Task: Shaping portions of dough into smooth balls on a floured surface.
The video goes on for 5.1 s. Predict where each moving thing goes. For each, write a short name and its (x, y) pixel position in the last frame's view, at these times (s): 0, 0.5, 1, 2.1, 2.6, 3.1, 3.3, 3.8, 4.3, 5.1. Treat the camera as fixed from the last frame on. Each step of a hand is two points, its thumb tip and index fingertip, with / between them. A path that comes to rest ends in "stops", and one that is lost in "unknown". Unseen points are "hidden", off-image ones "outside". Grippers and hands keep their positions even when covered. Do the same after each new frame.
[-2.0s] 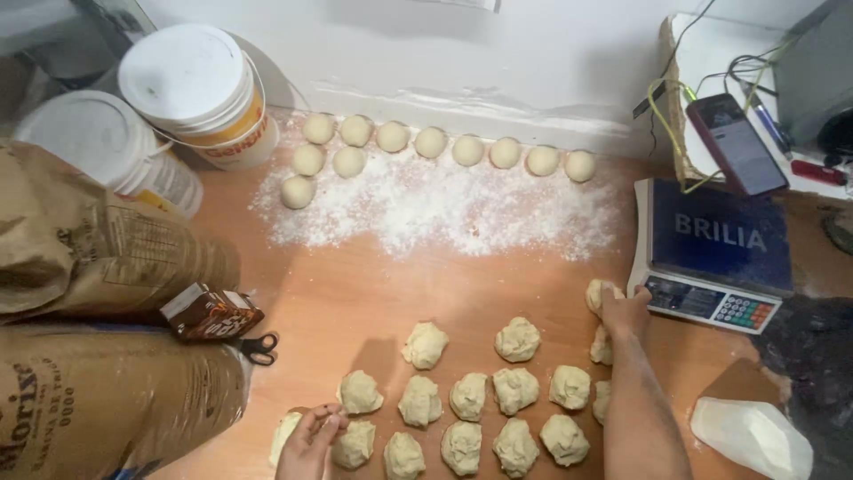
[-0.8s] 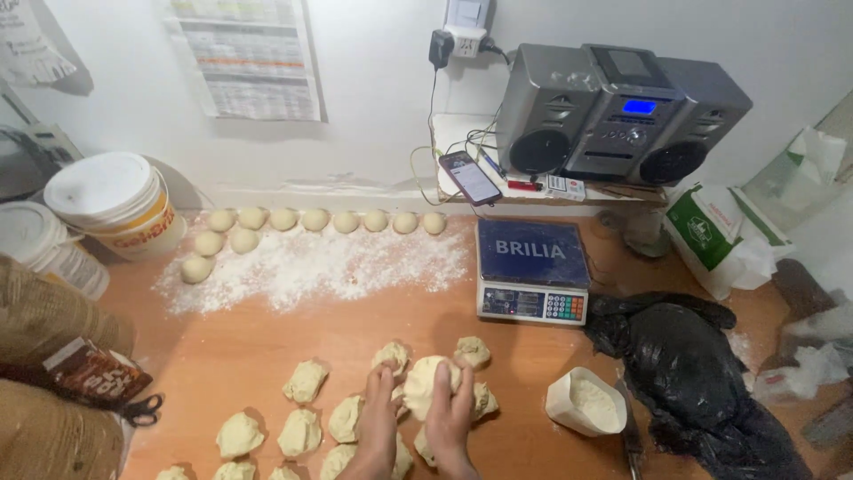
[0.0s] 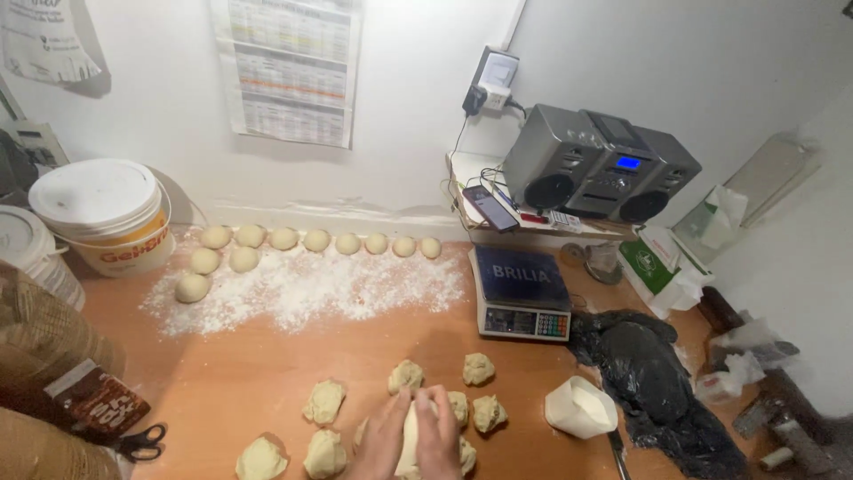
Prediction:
pale dough portion: (411, 433) (428, 427) (456, 428) (444, 391) (410, 420) (417, 424) (448, 424) (494, 379) (518, 387) (488, 427)
left hand: (399, 391)/(408, 396) (413, 384)/(433, 390) (439, 397)/(447, 395) (420, 374)/(431, 371) (393, 374)/(416, 369) (394, 361)/(425, 348) (418, 381)/(449, 374) (478, 343)/(489, 317) (464, 358)/(500, 339) (416, 367)/(462, 339)
right hand: (424, 388)/(419, 399) (427, 388)/(419, 397) (485, 379)/(469, 383) (471, 378)/(448, 376) (444, 373)/(426, 375) (446, 377)/(435, 364) (467, 404)/(465, 377) (481, 401)/(510, 339) (494, 398)/(506, 348) (463, 436)/(480, 384)

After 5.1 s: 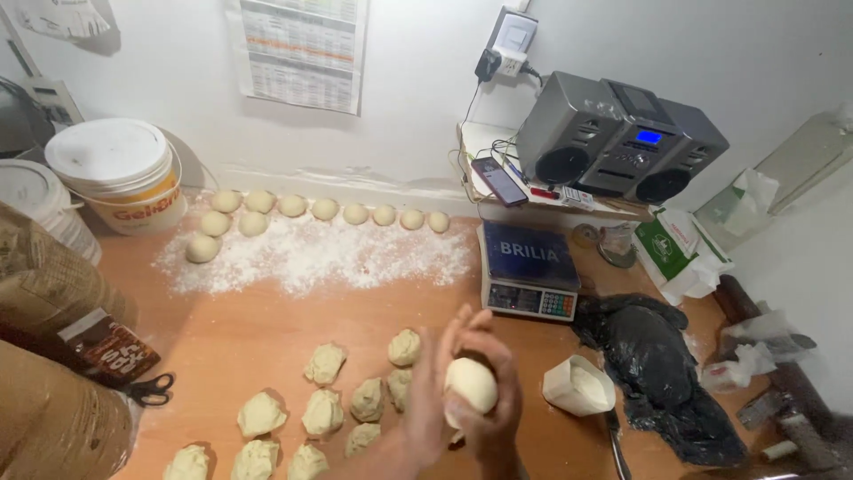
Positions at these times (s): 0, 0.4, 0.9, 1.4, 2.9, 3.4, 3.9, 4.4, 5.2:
pale dough portion: (471, 387) (466, 390) (516, 385) (532, 387) (429, 384) (480, 400) (545, 398) (575, 432) (513, 445)
left hand: (403, 323)/(453, 302) (413, 324)/(487, 305) (462, 325)/(511, 302) (466, 341)/(504, 313) (408, 304)/(463, 298) (433, 333)/(485, 319) (464, 349)/(508, 326) (477, 354)/(520, 322) (389, 457)/(394, 450)
right hand: (444, 393)/(466, 345) (441, 427)/(474, 363) (476, 422)/(497, 348) (490, 425)/(500, 349) (410, 418)/(438, 358) (439, 435)/(468, 370) (498, 443)/(510, 365) (529, 457)/(537, 385) (480, 473)/(512, 434)

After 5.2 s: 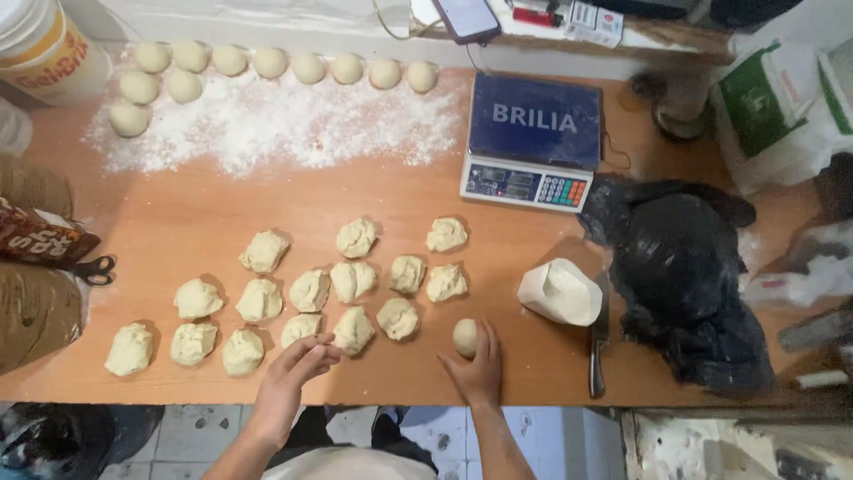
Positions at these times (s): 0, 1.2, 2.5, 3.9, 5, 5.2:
pale dough portion: (467, 336) (221, 214) (177, 68) (171, 63) stops
pale dough portion: (264, 251) (264, 251) (264, 251) (244, 257) (317, 250) (334, 245)
left hand: (316, 348)/(332, 339) (283, 235)/(310, 235) (204, 131)/(198, 103) (234, 284)/(248, 278) (306, 216)/(329, 233) (320, 215)/(339, 239)
right hand: (441, 355)/(477, 322) (267, 255)/(298, 209) (244, 119)/(229, 96) (231, 261)/(257, 258) (322, 231)/(321, 222) (332, 216)/(340, 213)

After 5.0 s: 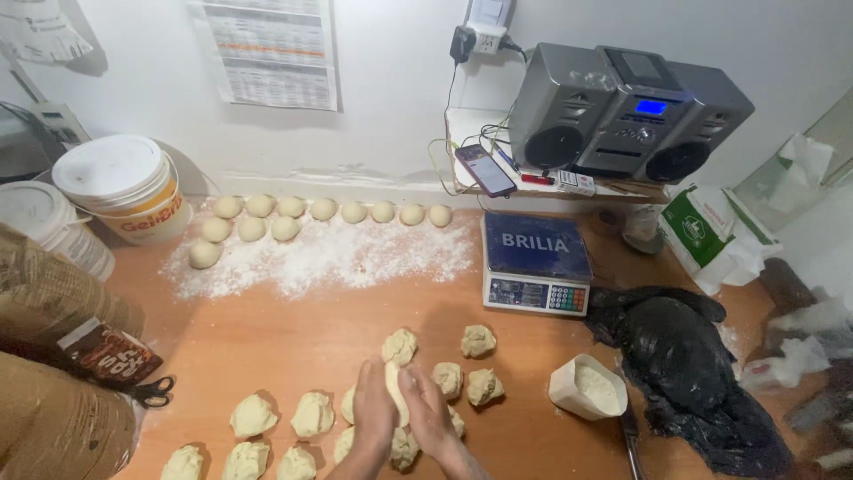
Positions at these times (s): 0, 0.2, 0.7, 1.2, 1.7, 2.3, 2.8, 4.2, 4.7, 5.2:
pale dough portion: (396, 391) (407, 385) (394, 385) (407, 388) (431, 382) (454, 360) (420, 371) (388, 408) (403, 396) (457, 381)
left hand: (380, 357)/(395, 372) (387, 355)/(400, 377) (377, 333)/(387, 346) (409, 356)/(409, 345) (420, 342)/(434, 371) (413, 342)/(430, 346) (397, 341)/(412, 348) (324, 341)/(387, 316) (371, 320)/(425, 330) (411, 345)/(466, 330)
right hand: (407, 374)/(398, 364) (411, 359)/(410, 354) (401, 345)/(400, 346) (416, 341)/(414, 345) (449, 346)/(447, 341) (493, 338)/(468, 340) (433, 357)/(426, 352) (358, 417)/(375, 386) (361, 446)/(405, 375) (422, 417)/(458, 340)

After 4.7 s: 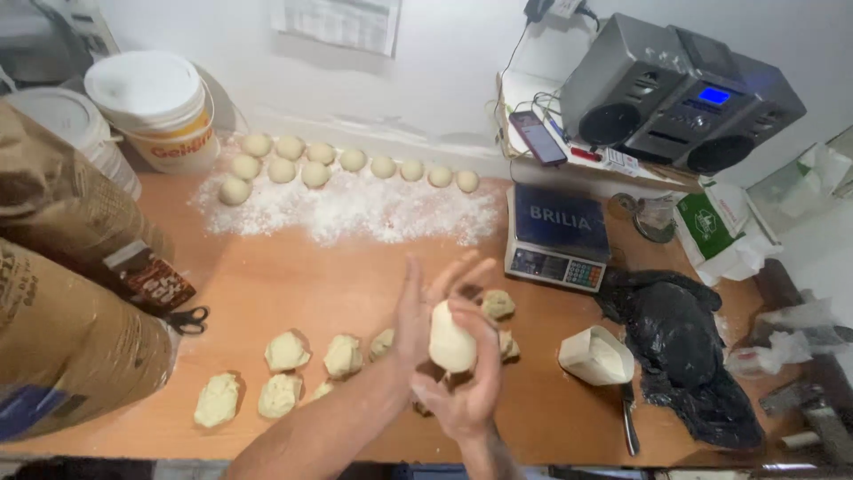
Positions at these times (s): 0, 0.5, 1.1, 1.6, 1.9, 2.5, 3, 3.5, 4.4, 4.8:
pale dough portion: (452, 337) (488, 332) (475, 337) (474, 344) (463, 338) (452, 342) (464, 368) (477, 378) (491, 377) (507, 385)
left hand: (419, 267)/(479, 279) (450, 296)/(499, 290) (448, 293)/(503, 294) (405, 287)/(465, 273) (391, 285)/(458, 266) (393, 290)/(450, 277) (390, 290)/(450, 264) (427, 289)/(481, 270) (444, 295)/(493, 272) (464, 320)/(518, 310)
right hand: (411, 377)/(454, 318) (471, 358)/(505, 293) (451, 364)/(480, 306) (432, 346)/(477, 302) (431, 347)/(460, 301) (408, 354)/(446, 298) (427, 389)/(458, 334) (448, 418)/(480, 353) (468, 413)/(497, 354) (474, 404)/(518, 343)

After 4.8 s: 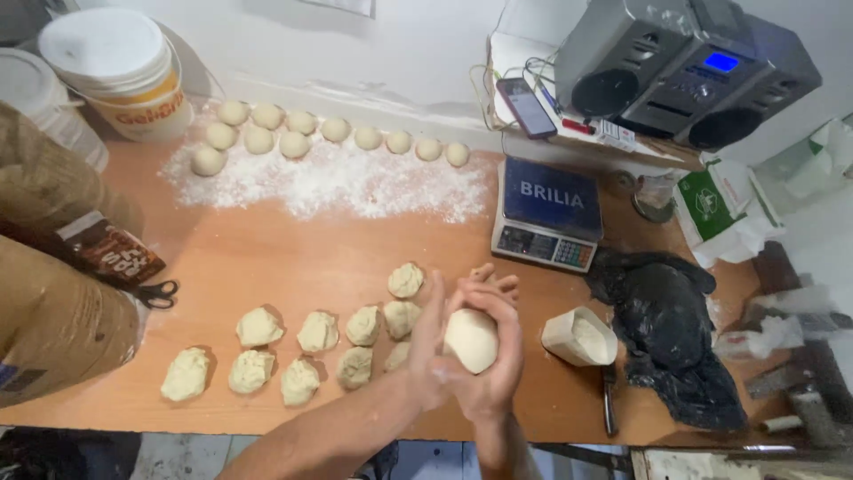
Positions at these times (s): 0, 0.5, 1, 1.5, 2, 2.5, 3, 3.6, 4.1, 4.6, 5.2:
pale dough portion: (471, 339) (502, 358) (569, 380) (503, 386) (353, 314) (327, 275) (306, 245) (330, 224) (319, 152) stops
left hand: (419, 274)/(483, 262) (356, 325)/(366, 317) (346, 383)/(353, 373) (350, 380)/(353, 375) (325, 324)/(335, 328) (290, 288)/(297, 288) (271, 201)/(319, 197) (272, 209)/(299, 217) (219, 271)/(236, 269) (235, 276)/(253, 275) (242, 282)/(256, 280)
right hand: (424, 360)/(475, 296) (483, 353)/(517, 341) (581, 361)/(570, 346) (491, 374)/(514, 368) (373, 324)/(385, 306) (310, 276)/(323, 251) (323, 224)/(339, 197) (332, 192)/(327, 197) (320, 169)/(324, 140) (317, 175)/(318, 149) (350, 265)/(353, 251)

